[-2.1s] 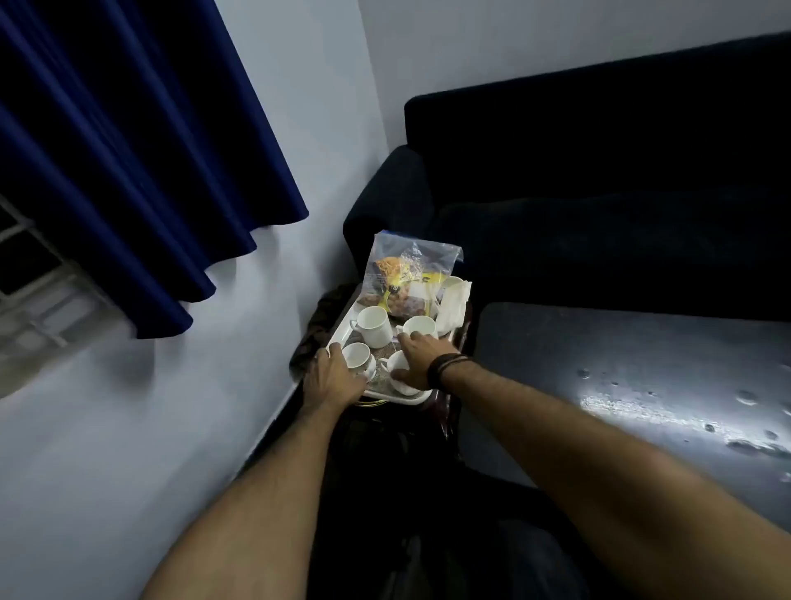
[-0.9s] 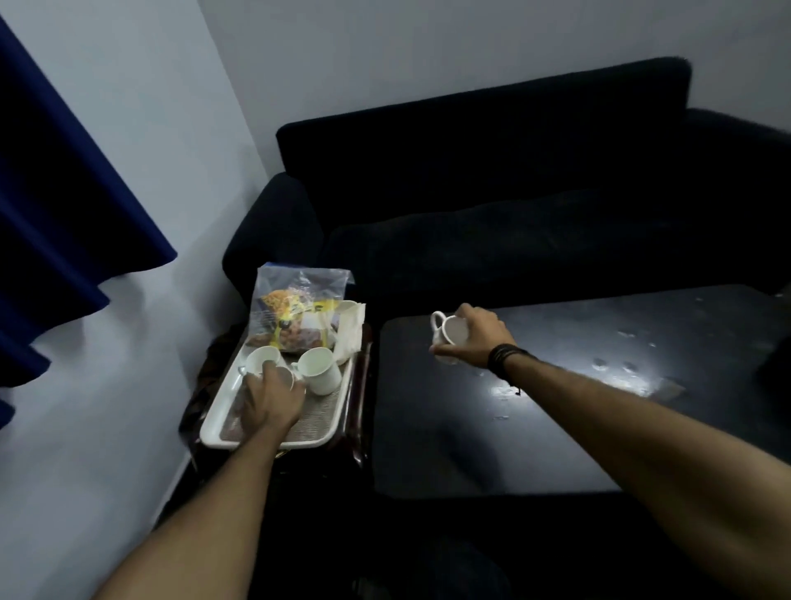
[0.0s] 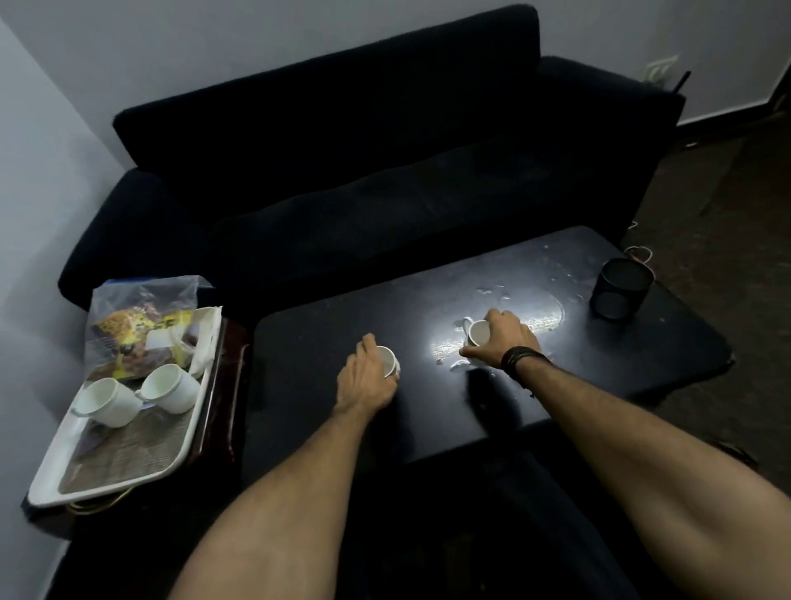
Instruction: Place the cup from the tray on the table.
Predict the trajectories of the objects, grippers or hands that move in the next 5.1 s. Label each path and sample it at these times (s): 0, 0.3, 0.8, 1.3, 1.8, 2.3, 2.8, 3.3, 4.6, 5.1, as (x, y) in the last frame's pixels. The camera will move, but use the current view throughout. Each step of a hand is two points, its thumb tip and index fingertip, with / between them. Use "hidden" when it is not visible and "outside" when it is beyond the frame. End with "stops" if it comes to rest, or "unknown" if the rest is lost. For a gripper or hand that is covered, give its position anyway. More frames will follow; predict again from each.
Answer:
small white patterned cup: (386, 362) (416, 358) (426, 352) stops
plain white cup: (106, 403) (106, 403) (106, 403) (106, 403) (106, 403) (106, 403) (110, 394) (112, 398) (340, 312) (395, 312)
plain white cup: (169, 388) (169, 388) (169, 388) (169, 388) (169, 388) (169, 388) (160, 388) (161, 396) (442, 270) (457, 292)
left hand: (398, 366)/(373, 343) (429, 363)/(406, 340) (444, 358)/(418, 338) (432, 381)/(400, 351) (327, 392)/(284, 354) (168, 431)/(122, 410) (133, 404)/(77, 384) (143, 395)/(91, 394) (346, 327)/(340, 292) (403, 322)/(398, 296)
right hand: (459, 351)/(487, 327) (458, 350)/(488, 323) (460, 350)/(492, 324) (458, 334)/(495, 320) (362, 339)/(384, 311) (205, 397)/(224, 367) (141, 411)/(138, 361) (169, 421)/(147, 386) (426, 284)/(448, 256) (444, 306)/(464, 282)

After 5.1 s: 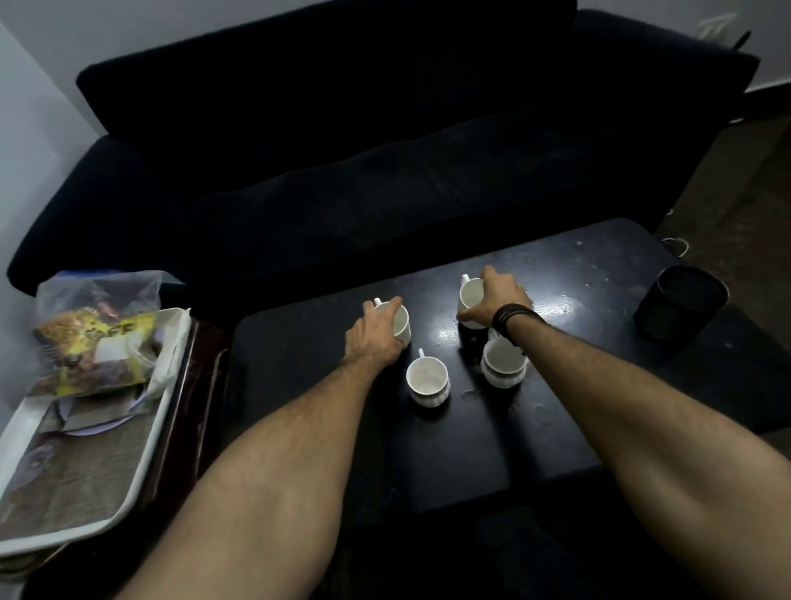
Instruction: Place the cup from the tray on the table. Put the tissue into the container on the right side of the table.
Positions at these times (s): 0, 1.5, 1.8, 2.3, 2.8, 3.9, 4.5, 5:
plain white cup: (395, 323) (413, 318) stops
folded white tissue: (169, 350) (169, 350) (169, 350) (169, 350) (169, 350) (224, 336) (347, 292) (497, 277)
left hand: (405, 337)/(400, 303) (413, 319)/(398, 282) (354, 329)/(330, 294) (263, 451)/(234, 424) (235, 447)/(221, 417) (178, 362)/(187, 369) (339, 338)/(321, 329) (477, 315)/(471, 317)
right hand: (456, 318)/(481, 288) (441, 293)/(477, 257) (381, 299)/(407, 264) (269, 420)/(281, 376) (262, 463)/(267, 408) (230, 388)/(258, 370) (346, 310)/(345, 303) (508, 275)/(515, 257)

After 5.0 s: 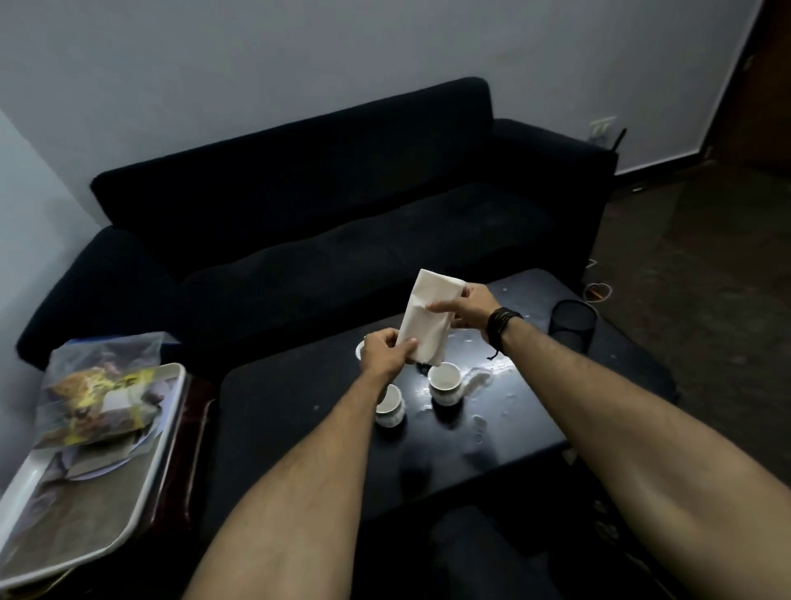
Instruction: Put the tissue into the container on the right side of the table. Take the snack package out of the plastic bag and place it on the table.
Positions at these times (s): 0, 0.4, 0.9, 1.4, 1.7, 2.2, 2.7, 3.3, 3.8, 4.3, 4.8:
folded white tissue: (429, 315) (533, 296) (587, 294) (575, 307) stops
clear zip plastic bag: (103, 387) (103, 387) (103, 387) (103, 387) (103, 387) (103, 387) (103, 387) (103, 387) (103, 387) (122, 383) (147, 365)
bunch of snack packets: (101, 402) (101, 402) (101, 402) (101, 402) (101, 402) (101, 402) (101, 402) (101, 402) (101, 402) (116, 401) (135, 384)
left hand: (413, 343)/(410, 345) (514, 320)/(503, 321) (570, 349)/(553, 317) (581, 368)/(573, 324) (577, 369)/(571, 324) (535, 369)/(527, 324) (398, 374)/(381, 329) (174, 448)/(139, 417) (142, 465)/(109, 458) stops
right hand: (428, 310)/(435, 299) (542, 292)/(543, 277) (620, 296)/(610, 285) (595, 308)/(590, 298) (588, 313)/(601, 277) (544, 308)/(558, 261) (405, 340)/(402, 301) (177, 441)/(178, 404) (126, 435)/(143, 400) (95, 419)/(137, 401) (127, 373)/(139, 365)

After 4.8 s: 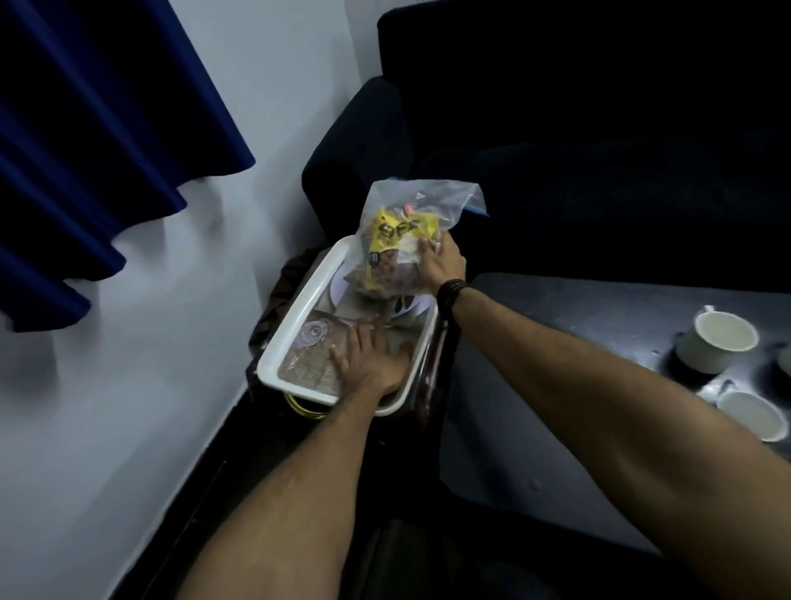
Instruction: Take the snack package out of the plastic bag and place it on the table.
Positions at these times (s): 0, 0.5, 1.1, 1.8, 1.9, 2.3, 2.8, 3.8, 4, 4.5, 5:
clear zip plastic bag: (410, 235) (534, 259) (530, 299) (568, 341) (571, 351) (568, 359) (574, 366) (564, 379) (567, 381) (561, 384) (555, 381)
bunch of snack packets: (398, 251) (519, 288) (507, 326) (558, 350) (561, 387) (548, 404) (551, 409) (557, 404) (554, 408) (552, 402) (548, 402)
left hand: (405, 340)/(374, 317) (460, 301)/(428, 294) (620, 354)/(599, 287) (724, 428)/(653, 376) (706, 364)/(681, 374) (657, 363)/(650, 389) (680, 404)/(693, 410) (602, 374)/(609, 385) (654, 401)/(654, 412) (613, 349)/(596, 362) (653, 393)/(613, 381)
right hand: (421, 239)/(426, 233) (570, 299)/(572, 285) (583, 426)/(586, 381) (691, 349)/(667, 349) (697, 360)/(671, 357) (693, 400)/(657, 399) (698, 390)/(688, 398) (715, 426)/(735, 436) (692, 396)/(694, 383) (783, 391)/(753, 366) (695, 406)/(710, 355)

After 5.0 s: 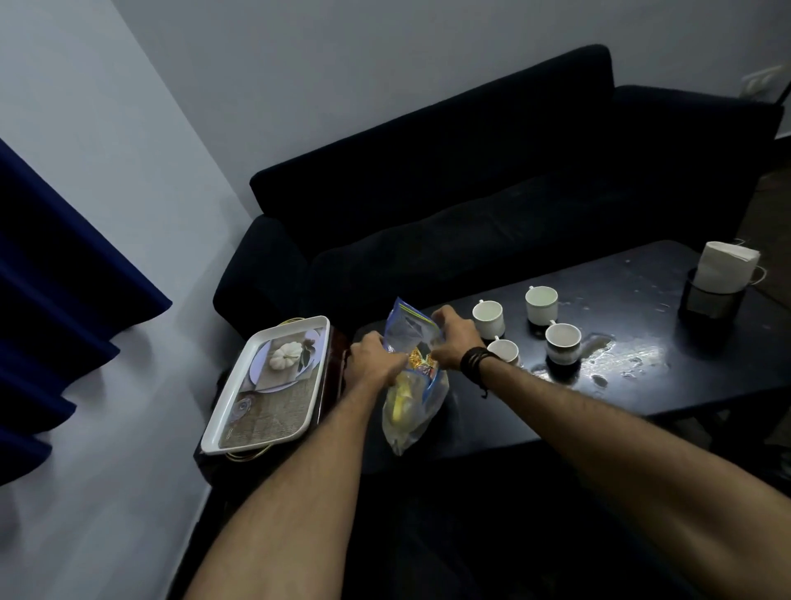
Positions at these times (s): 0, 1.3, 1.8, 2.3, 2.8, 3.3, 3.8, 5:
clear zip plastic bag: (413, 377) (452, 391) (452, 394) (425, 389) (417, 372) (410, 368) (405, 361) (343, 382)
bunch of snack packets: (409, 391) (428, 399) (413, 396) (398, 393) (391, 374) (387, 370) (393, 368) (426, 371)
left hand: (405, 350)/(390, 352) (402, 355)/(399, 375) (397, 404)/(403, 415) (375, 394)/(384, 395) (368, 376)/(373, 375) (356, 376)/(367, 377) (342, 374)/(347, 374) (281, 377)/(289, 387)
right hand: (431, 350)/(434, 323) (443, 395)/(454, 372) unknown

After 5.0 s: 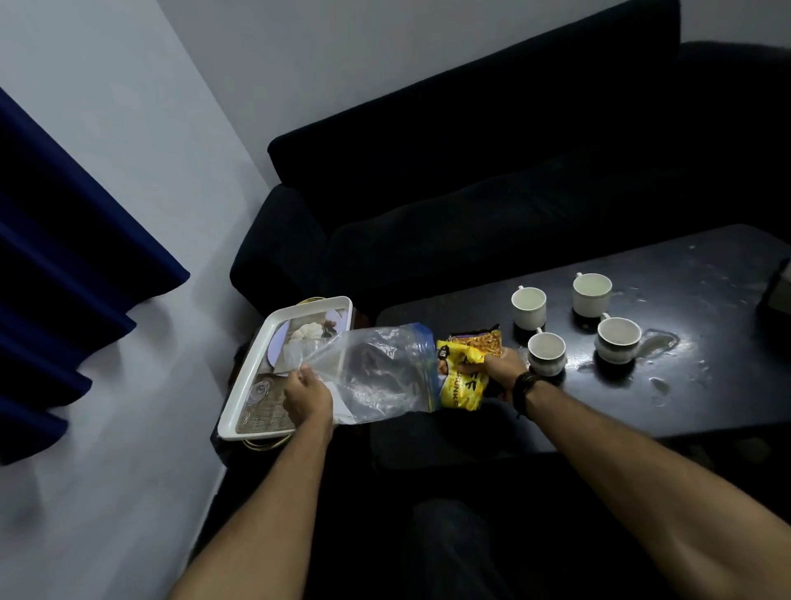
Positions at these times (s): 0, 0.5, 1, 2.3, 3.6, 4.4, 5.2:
clear zip plastic bag: (368, 372) (337, 343) (349, 333) (419, 314) (438, 315) (541, 303) outside
bunch of snack packets: (465, 367) (457, 359) (462, 351) (481, 355) stops
left hand: (302, 365)/(310, 376) (274, 355)/(290, 356) (290, 358)/(304, 354) (356, 288)/(329, 302) (421, 260)/(459, 293) (514, 293)/(524, 281) outside
right hand: (460, 372)/(462, 359) (459, 354)/(471, 353) (466, 358)/(516, 350) (448, 254)/(438, 255) (519, 322)/(490, 328) (561, 250)/(525, 278) outside

